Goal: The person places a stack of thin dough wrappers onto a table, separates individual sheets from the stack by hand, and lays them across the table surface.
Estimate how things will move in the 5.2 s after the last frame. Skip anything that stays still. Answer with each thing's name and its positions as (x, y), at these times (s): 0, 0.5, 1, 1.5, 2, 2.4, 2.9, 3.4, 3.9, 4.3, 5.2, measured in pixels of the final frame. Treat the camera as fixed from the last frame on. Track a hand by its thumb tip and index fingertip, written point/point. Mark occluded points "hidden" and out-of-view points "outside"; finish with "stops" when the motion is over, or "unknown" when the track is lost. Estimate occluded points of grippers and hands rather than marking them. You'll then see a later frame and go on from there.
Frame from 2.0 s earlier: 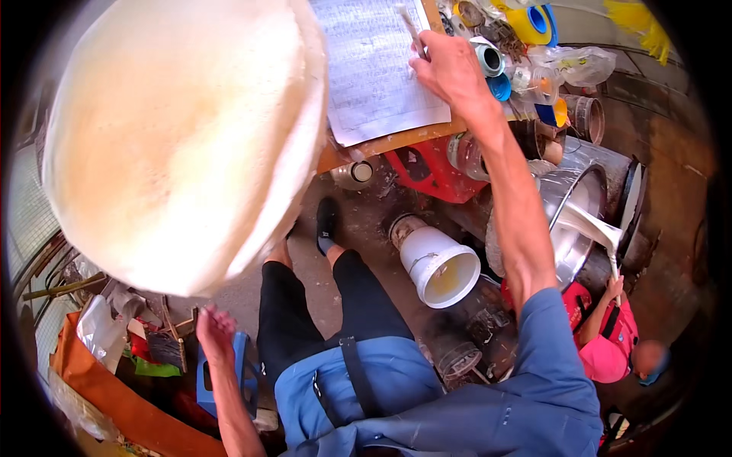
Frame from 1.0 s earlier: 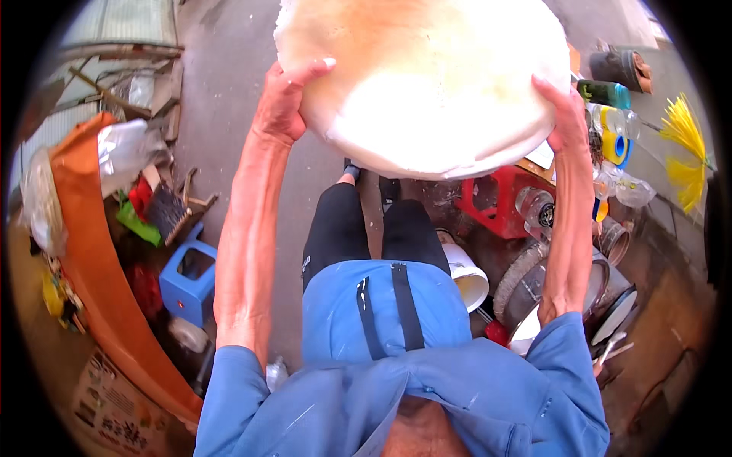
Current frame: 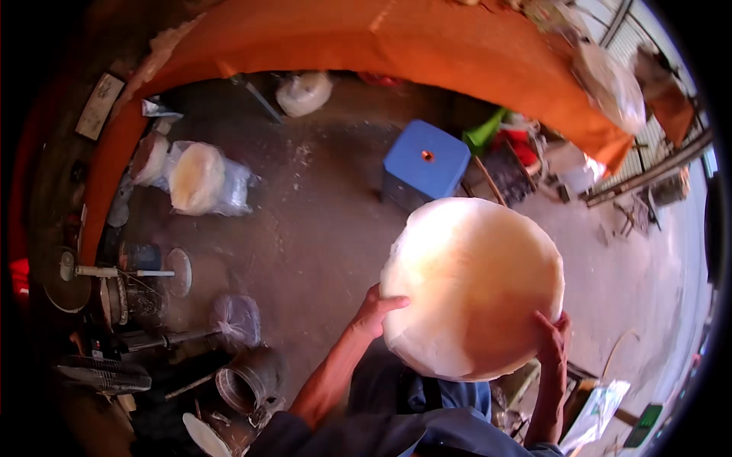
stack of round dough wrappers: (472, 288) (325, 159) (268, 77) (267, 34) (267, 21) stops
thin round dough wrapper: hidden hidden hidden hidden hidden hidden (259, 9) outside (235, 1) stops
thin round dough wrapper: hidden hidden hidden hidden hidden hidden hidden hidden (258, 9) (260, 12) (222, 19)
left hand: (407, 300)/(411, 281) (258, 177)/(261, 167) (213, 82)/(221, 80) (225, 26)/(233, 27) (238, 22)/(241, 14) (244, 27)/(251, 15) (242, 24)/(249, 13) outside (238, 21)/(247, 12) (246, 14)/(253, 13) (200, 27)/(199, 27)
right hand: (537, 313)/(536, 306) (349, 98)/(352, 98) (269, 24)/(275, 25) outside/(283, 3) (272, 12)/(276, 18) (267, 16)/(274, 21) (259, 10)/(256, 14) (257, 23)/(261, 28) (254, 12)/(260, 15) (256, 12)/(262, 20) (262, 11)/(264, 15)

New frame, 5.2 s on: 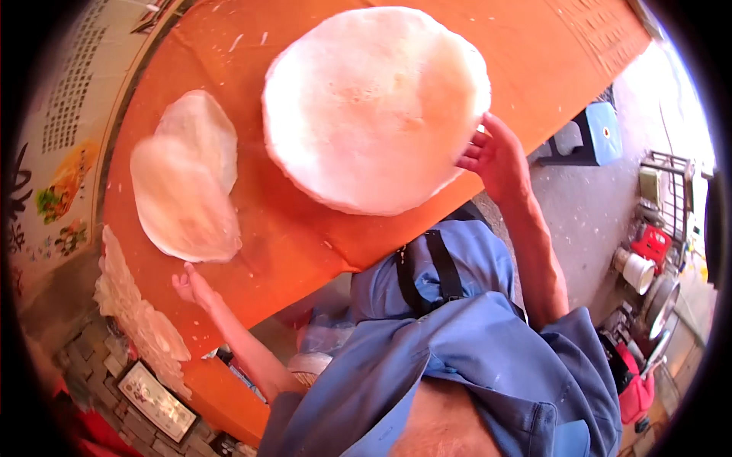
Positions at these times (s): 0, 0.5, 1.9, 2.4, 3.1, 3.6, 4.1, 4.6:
thin round dough wrapper: (379, 109) (395, 107) (143, 154) stops
thin round dough wrapper: hidden hidden (393, 102) (391, 107) (166, 78) (185, 90) stops
thin round dough wrapper: hidden hidden hidden hidden hidden (377, 104) (212, 208) (209, 206)
left hand: (187, 257)/(180, 259) (418, 144)/(417, 126) (429, 130)/(416, 108) (416, 128)/(420, 114) (114, 132)/(114, 137) (369, 89)/(376, 99) (188, 256)/(179, 253) (429, 130)/(431, 122)
right hand: (482, 115)/(466, 117) (464, 118)/(466, 116) (447, 106)/(446, 101) (452, 114)/(459, 108) (465, 134)/(470, 117) (441, 129)/(445, 111) (488, 128)/(488, 121) (469, 121)/(467, 112)

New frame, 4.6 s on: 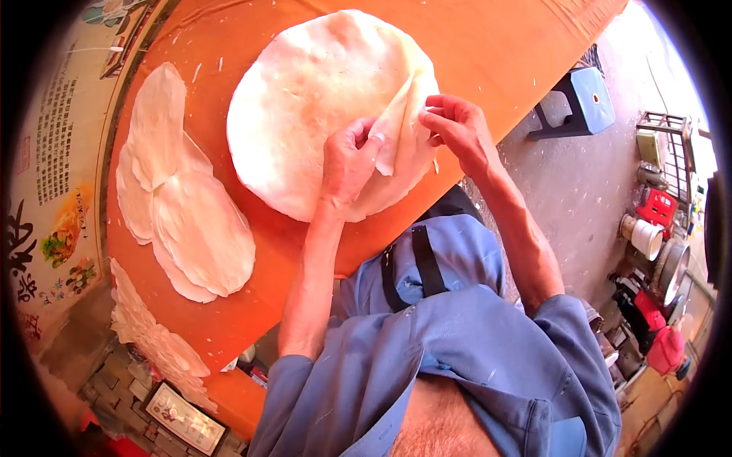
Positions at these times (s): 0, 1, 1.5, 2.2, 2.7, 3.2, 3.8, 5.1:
thin round dough wrapper: (349, 114) (220, 154) (202, 232) (192, 245) hidden hidden hidden hidden
thin round dough wrapper: hidden hidden (339, 117) (342, 115) (151, 216) (202, 228) stops
thin round dough wrapper: hidden hidden hidden hidden hidden (321, 125) (339, 107) (152, 104)
left hand: (383, 132)/(385, 122) (208, 179)/(195, 165) (221, 300)/(211, 300) (374, 118)/(375, 103) (105, 304)/(101, 296) (271, 155)/(272, 143) (369, 101)/(381, 102) (107, 195)/(109, 192)
right hand: (423, 114)/(424, 104) (435, 120)/(438, 104) (433, 93)/(428, 97) (422, 117)/(425, 101) (435, 117)/(433, 103) (399, 108)/(399, 89) (401, 108)/(408, 104) (419, 117)/(422, 98)

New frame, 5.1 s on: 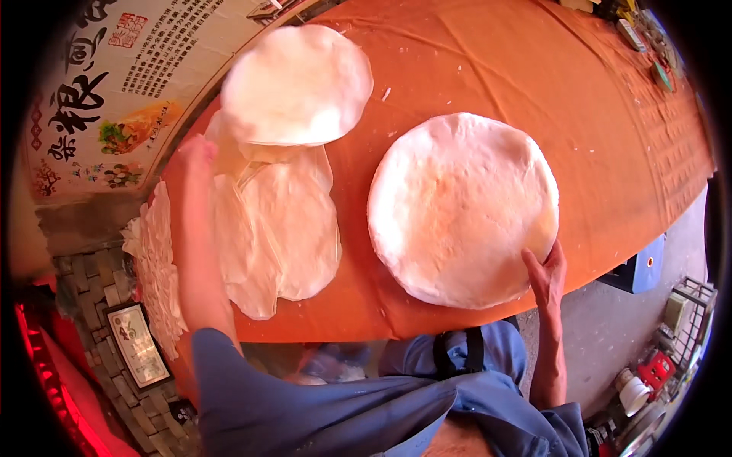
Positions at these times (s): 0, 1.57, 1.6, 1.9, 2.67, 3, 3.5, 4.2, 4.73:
thin round dough wrapper: (297, 86) (329, 62) (329, 62) hidden hidden hidden hidden hidden hidden
thin round dough wrapper: hidden (463, 204) (451, 202) (307, 162) (323, 108) stops
thin round dough wrapper: hidden hidden hidden hidden (473, 212) (460, 212) (292, 245) (299, 254) (299, 254)
left hand: (201, 137)/(204, 135) (468, 186)/(477, 180) (458, 180)/(470, 172) (212, 22)/(248, 14) (514, 238)/(510, 224) (478, 201)/(479, 191) (264, 311)/(259, 302) (507, 255)/(505, 243) (513, 263)/(512, 248)
right hand: (530, 251)/(537, 233) (500, 263)/(516, 233) (512, 262)/(528, 237) (536, 257)/(551, 237) (533, 235)/(517, 227) (537, 261)/(548, 244) (552, 258)/(549, 252) (537, 247)/(530, 242) (530, 243)/(524, 241)

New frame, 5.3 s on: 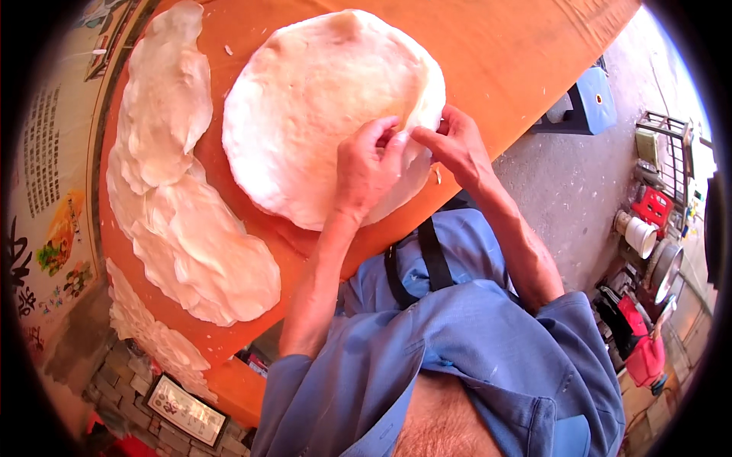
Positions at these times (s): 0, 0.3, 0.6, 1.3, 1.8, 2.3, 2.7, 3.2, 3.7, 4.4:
thin round dough wrapper: (340, 119) (337, 117) (250, 99) (172, 96) (172, 96) hidden hidden hidden hidden hidden
thin round dough wrapper: hidden hidden hidden hidden (352, 116) (258, 117) (147, 235) (249, 253) (251, 259) (257, 302)
thin round dough wrapper: hidden hidden hidden hidden hidden hidden hidden hidden (237, 260) (173, 115)
left hand: (399, 133)/(392, 122) (392, 129)/(387, 125) (152, 110)/(152, 102) (281, 125)/(275, 109) (391, 130)/(395, 127) (183, 118)/(185, 97) (125, 343)/(123, 329) (266, 318)/(263, 306) (270, 309)/(271, 301) (252, 357)/(248, 351)
right hand: (414, 129)/(421, 121) (422, 130)/(425, 118) (439, 128)/(434, 119) (450, 108)/(437, 116) (420, 122)/(422, 122) (438, 126)/(430, 119) (437, 123)/(426, 120) (320, 237)/(305, 209) (275, 292)/(267, 290) (80, 83)/(84, 87)

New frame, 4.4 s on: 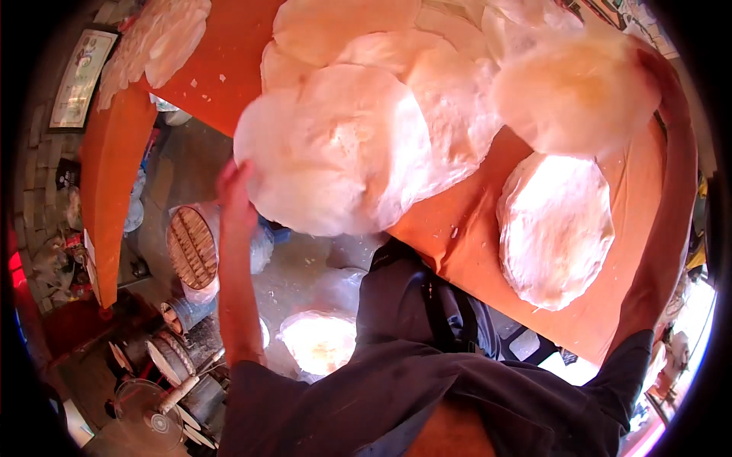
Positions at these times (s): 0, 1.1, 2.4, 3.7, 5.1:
thin round dough wrapper: (332, 151) (420, 128) stops
thin round dough wrapper: hidden hidden (553, 213) (618, 308) (618, 308)
thin round dough wrapper: hidden hidden hidden (590, 245) (659, 260)
left hand: (251, 163)/(254, 152) (482, 229)/(479, 217) (546, 257)/(546, 246) (583, 259)/(574, 229) (533, 237)/(527, 195)
right hand: (650, 59)/(635, 42) (515, 278)/(532, 257) (571, 213)/(565, 198) (577, 268)/(576, 250) (629, 279)/(629, 272)

